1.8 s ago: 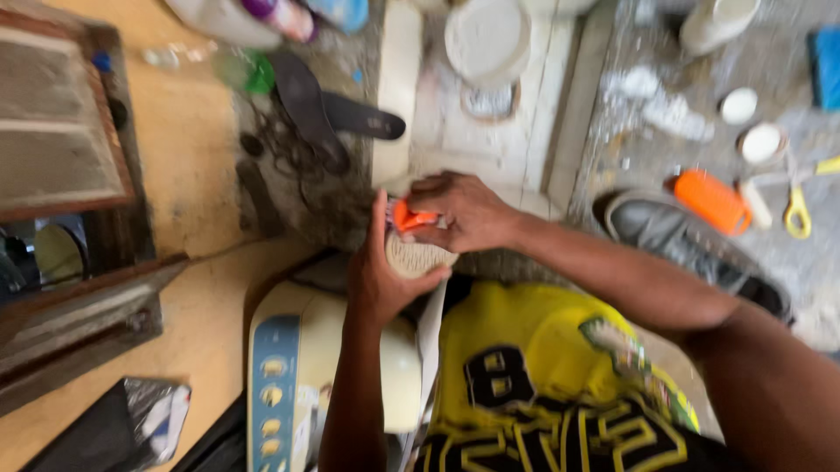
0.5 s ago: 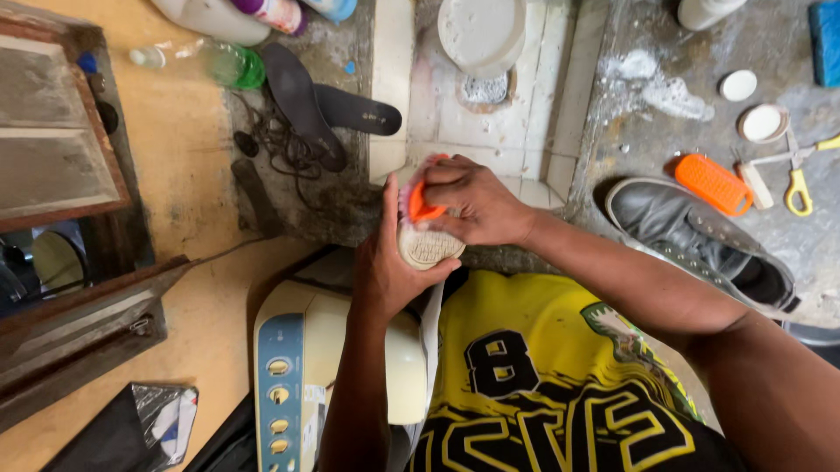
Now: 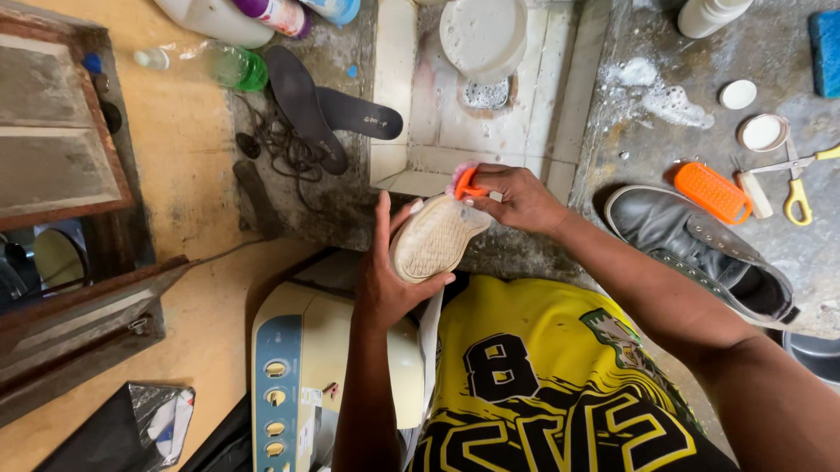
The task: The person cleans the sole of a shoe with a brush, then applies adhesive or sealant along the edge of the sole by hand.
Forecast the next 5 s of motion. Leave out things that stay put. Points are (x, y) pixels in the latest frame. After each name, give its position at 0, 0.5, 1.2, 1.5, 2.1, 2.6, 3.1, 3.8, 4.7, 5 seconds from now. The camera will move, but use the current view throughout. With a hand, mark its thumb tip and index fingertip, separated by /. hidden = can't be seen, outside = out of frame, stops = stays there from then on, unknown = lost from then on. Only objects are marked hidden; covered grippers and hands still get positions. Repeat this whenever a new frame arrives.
sneaker with beige sole: (437, 236) (427, 251) (421, 263) (430, 254) (438, 246) (448, 225) (439, 226) (442, 231) (439, 247) (439, 251)
orange scrub brush with pink bristles: (466, 185) (431, 209) (411, 217) (420, 209) (441, 196) (467, 153) (502, 33) (445, 176) (438, 197) (435, 200)
left hand: (451, 278)/(381, 191) (453, 271)/(389, 188) (456, 262)/(415, 180) (460, 259)/(435, 179) (456, 276)/(401, 189) (457, 274)/(420, 193) (452, 269)/(411, 201) (457, 269)/(413, 199) (464, 281)/(417, 207) (465, 279)/(422, 209)
right hand: (466, 204)/(456, 191) (444, 245)/(444, 227) (428, 263)/(428, 246) (432, 250)/(428, 231) (437, 229)/(437, 215) (458, 169)/(458, 160) (472, 73)/(474, 68) (436, 197)/(440, 191) (434, 229)/(441, 216) (438, 234)/(440, 217)

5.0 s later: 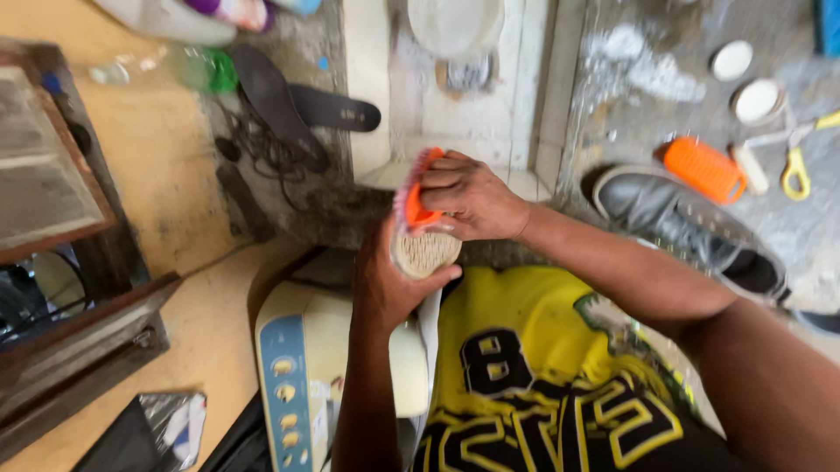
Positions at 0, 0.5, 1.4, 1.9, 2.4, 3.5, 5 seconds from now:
sneaker with beige sole: (427, 246) (430, 231) (410, 222) (420, 226) (407, 230) (420, 233) (428, 183)
orange scrub brush with pink bristles: (419, 194) (465, 148) (441, 212) (467, 153) (434, 190) (461, 165) (435, 230)
left hand: (455, 274)/(406, 204) (440, 282)/(393, 208) (431, 260)/(380, 197) (428, 274)/(374, 210) (423, 267)/(365, 218) (428, 279)/(372, 226) (478, 230)/(421, 146)
right hand: (424, 229)/(426, 211) (452, 169)/(451, 165) (434, 245)/(437, 233) (458, 159)/(454, 156) (437, 219)/(431, 209) (436, 171)/(450, 168) (438, 250)/(447, 227)

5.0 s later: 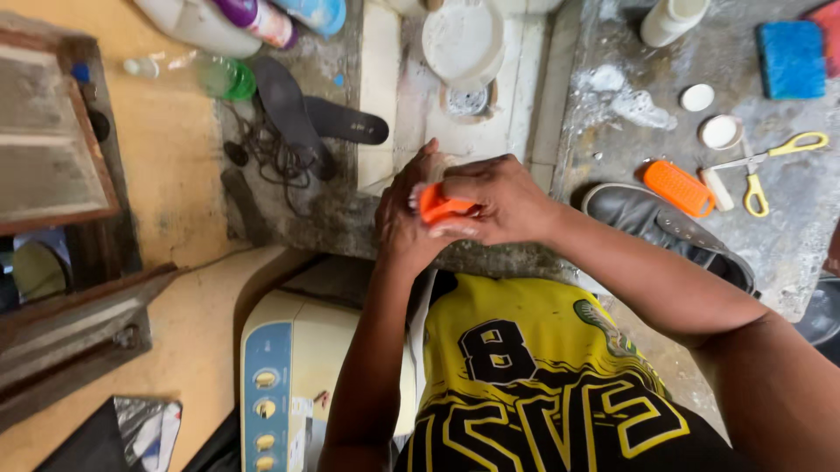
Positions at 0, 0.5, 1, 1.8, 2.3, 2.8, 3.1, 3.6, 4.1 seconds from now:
sneaker with beige sole: (434, 177) (444, 198) (451, 210) (444, 213) (457, 204) (441, 200) (433, 210) (434, 213) (430, 223)
orange scrub brush with pink bristles: (442, 205) (486, 206) (491, 162) (505, 40) (486, 64) (462, 156) (476, 192) (460, 173) (461, 182)
left hand: (477, 222)/(429, 143) (473, 229)/(425, 165) (454, 236)/(415, 179) (455, 260)/(404, 198) (471, 238)/(421, 180) (457, 233)/(406, 179) (449, 250)/(400, 194) (441, 253)/(393, 202) (431, 267)/(383, 219)
right hand: (444, 221)/(452, 204) (478, 209)/(473, 213) (473, 182)/(479, 175) (469, 68)/(475, 66) (467, 52)/(464, 62) (452, 176)/(459, 173) (462, 207)/(455, 200) (444, 189)/(444, 185) (452, 186)/(451, 187)

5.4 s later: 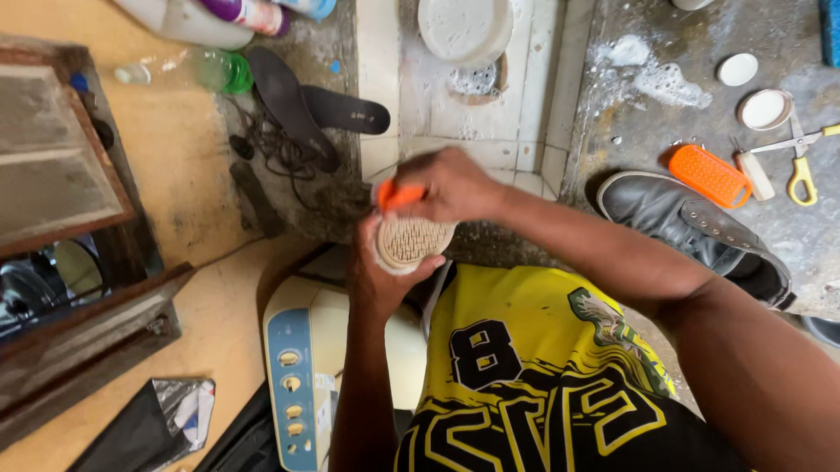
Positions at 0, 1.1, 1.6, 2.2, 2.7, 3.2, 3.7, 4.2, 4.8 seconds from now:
sneaker with beige sole: (415, 236) (419, 213) (416, 211) (428, 187) (403, 227) (404, 218) (389, 192) (459, 170) (510, 173)
orange scrub brush with pink bristles: (399, 195) (442, 11) (390, 125) (387, 236) (430, 194) (535, 113) stops
left hand: (438, 261)/(383, 215) (424, 268)/(376, 201) (423, 256)/(374, 199) (421, 261)/(370, 203) (414, 262)/(363, 207) (397, 268)/(346, 208) (349, 239)/(272, 175) (393, 213)/(305, 114) (456, 197)/(418, 79)
right hand: (390, 222)/(390, 211) (463, 24)/(466, 11) (388, 150)/(381, 145) (395, 241)/(389, 223) (424, 208)/(420, 191) (475, 215)/(442, 158) (474, 226)/(477, 153) (512, 239)/(576, 161) (516, 246)/(599, 171)

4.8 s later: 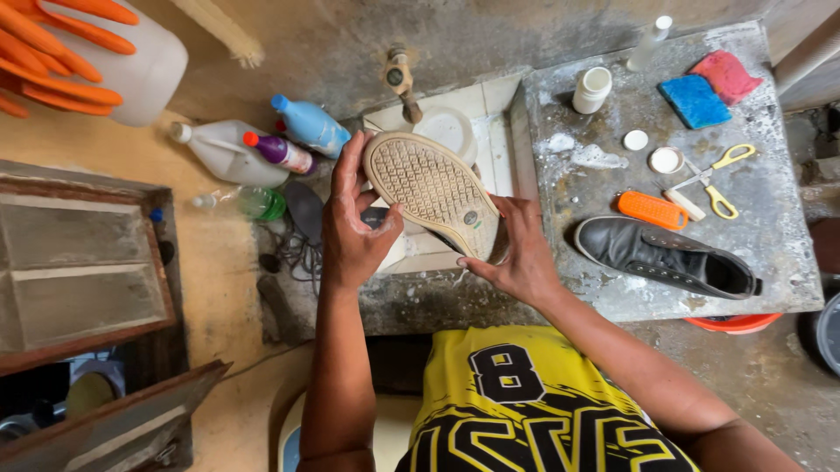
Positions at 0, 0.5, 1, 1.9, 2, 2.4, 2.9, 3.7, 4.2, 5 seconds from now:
sneaker with beige sole: (433, 193) (421, 241) (437, 251) (437, 245) (438, 242) (436, 249) (437, 239) (437, 237) stops
orange brush with loop handle: (652, 210) (652, 210) (652, 210) (554, 181) (564, 175) (592, 144) stops
left hand: (398, 205)/(359, 131) (375, 206)/(378, 195) (393, 223)/(397, 214) (395, 215)/(400, 207) (392, 218)/(397, 210) (391, 223)/(395, 214) (406, 219)/(402, 209) stops
right hand: (463, 262)/(497, 192) (459, 297)/(464, 238) (560, 237)/(558, 203) (534, 219)/(541, 212) (536, 220)/(549, 207) (556, 213)/(563, 197) (461, 264)/(456, 256) (464, 262)/(459, 257) stops

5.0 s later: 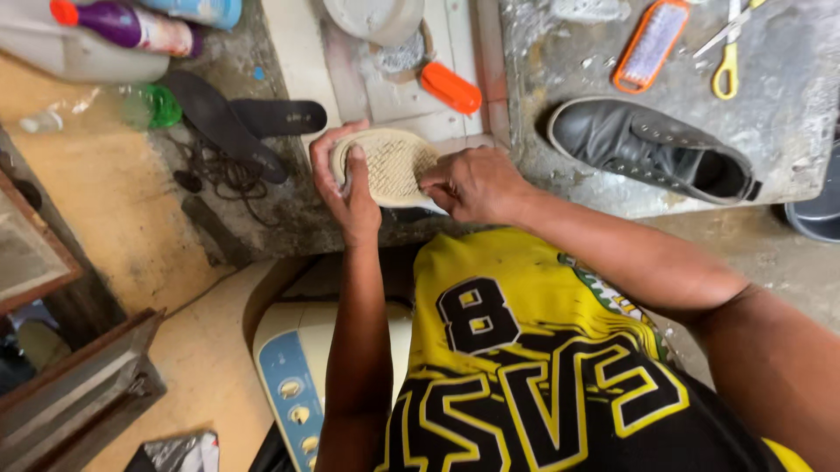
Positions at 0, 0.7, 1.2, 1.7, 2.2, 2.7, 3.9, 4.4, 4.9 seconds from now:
left hand: (359, 151)/(350, 133) (355, 154)/(347, 136) (355, 146)/(346, 126) (355, 155)/(347, 137) (356, 157)/(348, 140) (357, 157)/(350, 139) (336, 156)/(329, 140) (343, 159)/(337, 143) (343, 163)/(336, 145)

